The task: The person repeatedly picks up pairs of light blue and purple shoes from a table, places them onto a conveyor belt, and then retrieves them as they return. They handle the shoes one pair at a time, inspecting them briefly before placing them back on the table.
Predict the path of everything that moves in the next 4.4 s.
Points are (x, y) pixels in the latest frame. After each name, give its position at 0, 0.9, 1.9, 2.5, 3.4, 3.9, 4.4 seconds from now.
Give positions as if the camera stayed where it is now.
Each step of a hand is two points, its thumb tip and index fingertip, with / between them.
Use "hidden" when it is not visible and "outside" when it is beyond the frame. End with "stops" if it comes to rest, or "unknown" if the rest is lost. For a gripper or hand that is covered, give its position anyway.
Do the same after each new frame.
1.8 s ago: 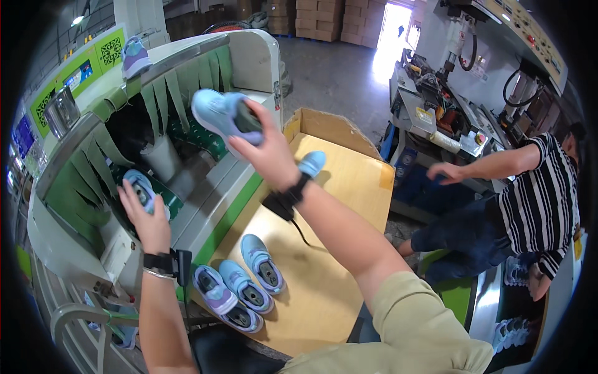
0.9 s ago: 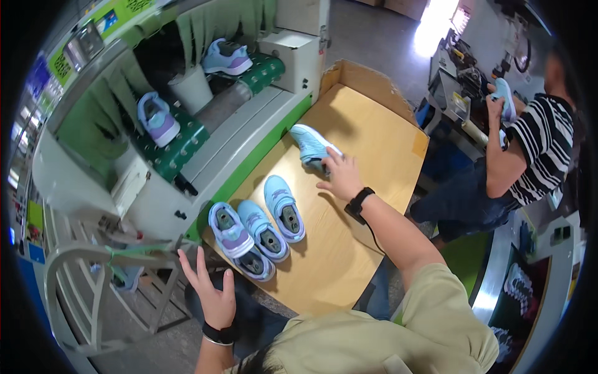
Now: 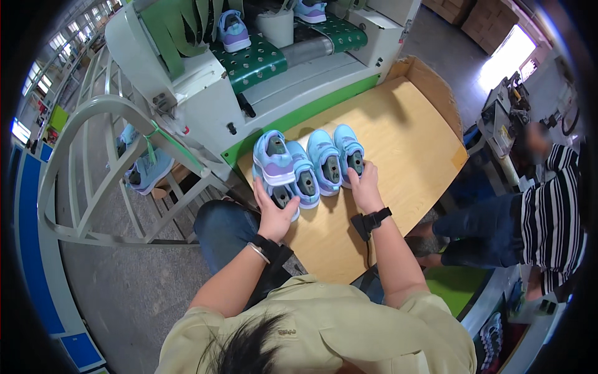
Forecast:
light blue and purple shoe: (324, 162) (323, 149) (243, 34) (243, 34) (243, 34) (243, 34) hidden
light blue and purple shoe: (349, 152) (364, 158) (322, 14) stops
light blue and purple shoe: hidden (379, 107) (379, 108) (383, 170) (325, 166) stops
left hand: (298, 201)/(256, 178) (342, 187)/(340, 145) (293, 110)/(276, 69) (303, 160)/(280, 132) (289, 164)/(256, 148) (291, 175)/(264, 149) (291, 178)/(265, 152)
right hand: (349, 171)/(361, 162) (369, 172)/(379, 157) (385, 130)/(394, 111) (375, 168)/(389, 157) (323, 192)/(341, 163) (315, 194)/(336, 166) (381, 114)/(398, 107)

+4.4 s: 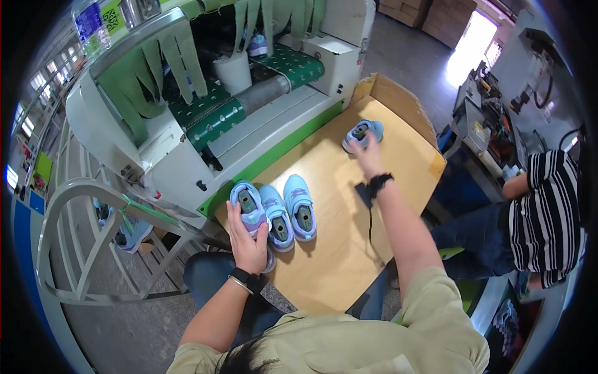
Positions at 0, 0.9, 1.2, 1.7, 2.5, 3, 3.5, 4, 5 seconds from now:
light blue and purple shoe: (249, 206) (248, 209) (248, 209) (248, 209) (245, 204) (247, 205) (235, 171) (209, 98) (205, 87)
light blue and purple shoe: (300, 208) (297, 199) (302, 203) (200, 91) (194, 95) (194, 95) (194, 95) hidden hidden
light blue and purple shoe: (363, 137) (330, 203) (344, 192) (281, 50) (264, 57) (264, 57) (264, 57) (264, 57) hidden
light blue and purple shoe: hidden hidden hidden hidden (314, 152) (307, 158) (319, 212) (328, 169) (262, 49)
left hand: (266, 224)/(237, 203) (312, 217)/(298, 189) (323, 217)/(300, 193) (218, 91)/(186, 82) (264, 214)/(230, 187) (267, 214)/(232, 188) (239, 177)/(209, 147) (240, 105)/(193, 85) (280, 249)/(277, 215)
right hand: (349, 141)/(367, 129) (326, 224)/(348, 193) (352, 199)/(368, 180) (294, 65)/(297, 40) (326, 226)/(334, 200) (321, 160)/(331, 152) (318, 237)/(335, 208) (338, 184)/(351, 160) (321, 290)/(327, 247)

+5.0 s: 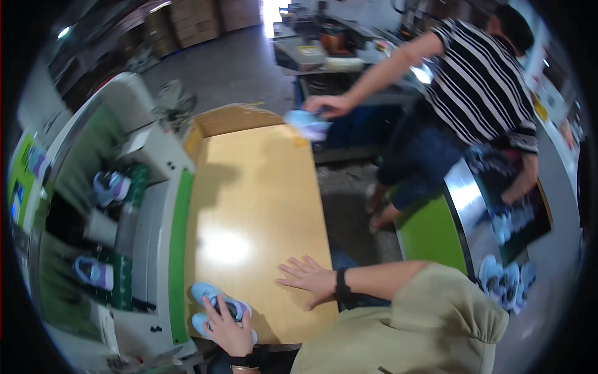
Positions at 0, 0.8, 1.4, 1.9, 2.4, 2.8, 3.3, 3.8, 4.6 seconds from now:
light blue and purple shoe: (308, 123) (308, 123) (228, 158) (266, 229) (215, 296) (175, 328) (184, 316) (184, 314) (184, 321)
light blue and purple shoe: hidden hidden hidden hidden hidden (227, 153) (227, 153) (228, 216) (210, 285)
left hand: (247, 316)/(218, 298) (244, 315)/(217, 298) (248, 316)/(220, 300) (266, 300)/(226, 284) (229, 290)/(196, 277) (211, 318)/(176, 310) (224, 314)/(189, 307) stops
right hand: (311, 310)/(278, 280) (309, 309)/(278, 278) (238, 187)/(237, 156) (284, 248)/(278, 221) (267, 274)/(256, 267) (271, 294)/(261, 287) (228, 255)/(211, 240) (261, 208)/(243, 193) (237, 292)/(226, 256)

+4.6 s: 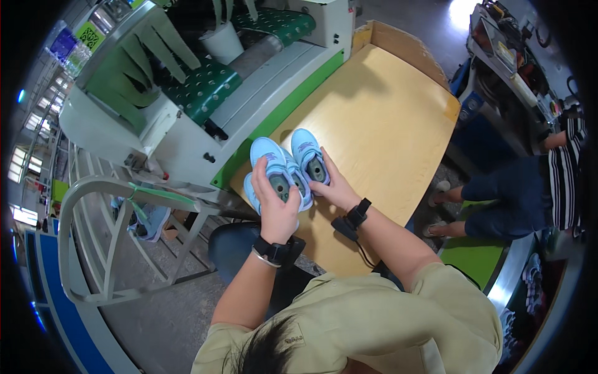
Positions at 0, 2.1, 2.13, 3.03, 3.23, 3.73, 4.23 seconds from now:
light blue and purple shoe: (272, 168) (273, 171) (273, 171) (272, 170) (273, 168) (274, 173) (224, 92)
light blue and purple shoe: hidden (373, 53) (373, 53) (361, 78) (378, 131) (371, 149) (365, 160)
left hand: (293, 188)/(264, 158) (296, 198)/(263, 162) (296, 198)/(262, 163) (304, 200)/(267, 169) (299, 199)/(265, 166) (295, 194)/(262, 161) (223, 103)/(182, 85)
right hand: (311, 183)/(326, 147) (317, 202)/(327, 160) (319, 202)/(326, 160) (384, 109)/(389, 103) (412, 140)/(412, 130) (347, 174)/(378, 152) (361, 187)/(376, 157)

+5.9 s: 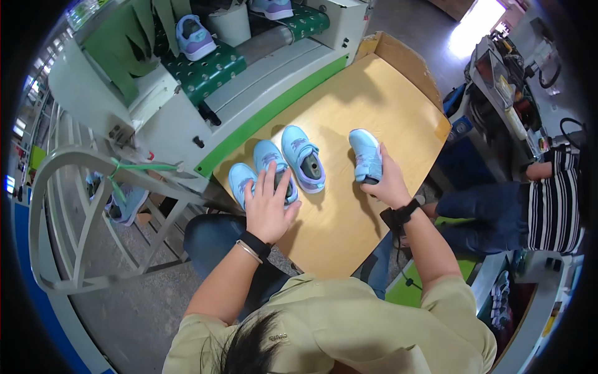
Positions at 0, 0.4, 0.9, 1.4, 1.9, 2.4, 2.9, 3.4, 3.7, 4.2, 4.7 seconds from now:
light blue and purple shoe: (366, 155) (267, 167) (265, 177) (259, 175) (264, 175) (258, 173) (211, 44) (203, 34) stops
light blue and purple shoe: hidden hidden hidden (389, 83) (389, 83) (344, 116) (340, 135) outside outside stops
light blue and purple shoe: hidden hidden hidden hidden hidden hidden hidden hidden (488, 97) (488, 97) (337, 146)
left hand: (298, 204)/(287, 170) (295, 194)/(252, 144) (306, 206)/(260, 162) (289, 193)/(255, 152) (290, 207)/(253, 165) (271, 183)/(235, 156) (250, 49)/(197, 35) (306, 205)/(295, 167) (301, 205)/(293, 167) (292, 220)/(290, 185) (313, 213)/(290, 168)
right hand: (363, 183)/(383, 143) (313, 165)/(326, 133) (303, 180)/(315, 148) (302, 184)/(315, 153) (335, 132)/(341, 125) (331, 126)/(329, 126) (344, 157)/(363, 132) (302, 21)/outside (319, 149)/(315, 125) (343, 161)/(358, 135) (346, 162)/(346, 132)

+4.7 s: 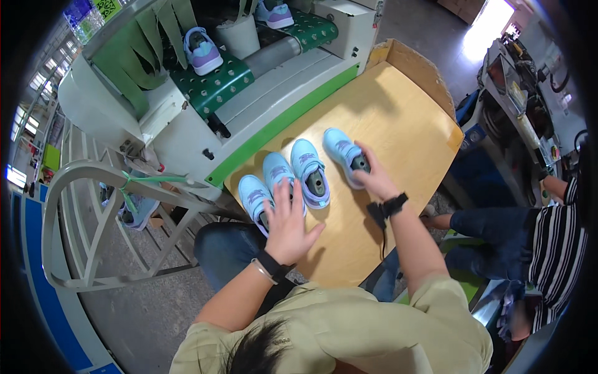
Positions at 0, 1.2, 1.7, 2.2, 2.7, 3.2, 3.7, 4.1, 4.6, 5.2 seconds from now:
light blue and purple shoe: (310, 173) (205, 58) (186, 54) (186, 54) (186, 54) (186, 54) (186, 54) (186, 54) hidden hidden
light blue and purple shoe: (347, 157) (345, 163) (339, 55) (267, 8) (267, 8) (267, 8) (267, 8) (267, 8) (267, 8) hidden
light blue and purple shoe: hidden hidden hidden (434, 124) (434, 124) (358, 112) (307, 172) stops
left hand: (321, 225)/(298, 180) (234, 63)/(185, 59) (304, 211)/(284, 182) (306, 206)/(289, 178) (300, 210)/(285, 182) (301, 207)/(286, 179) (305, 201)/(288, 176) (303, 204)/(285, 177) (298, 205)/(283, 177) (296, 205)/(281, 178)
right hand: (357, 173)/(357, 142) (346, 188)/(361, 156) (350, 79)/(371, 53) (315, 48)/(320, 25) (335, 182)/(344, 153) (356, 113)/(375, 108) (318, 181)/(316, 161) outside outside outside

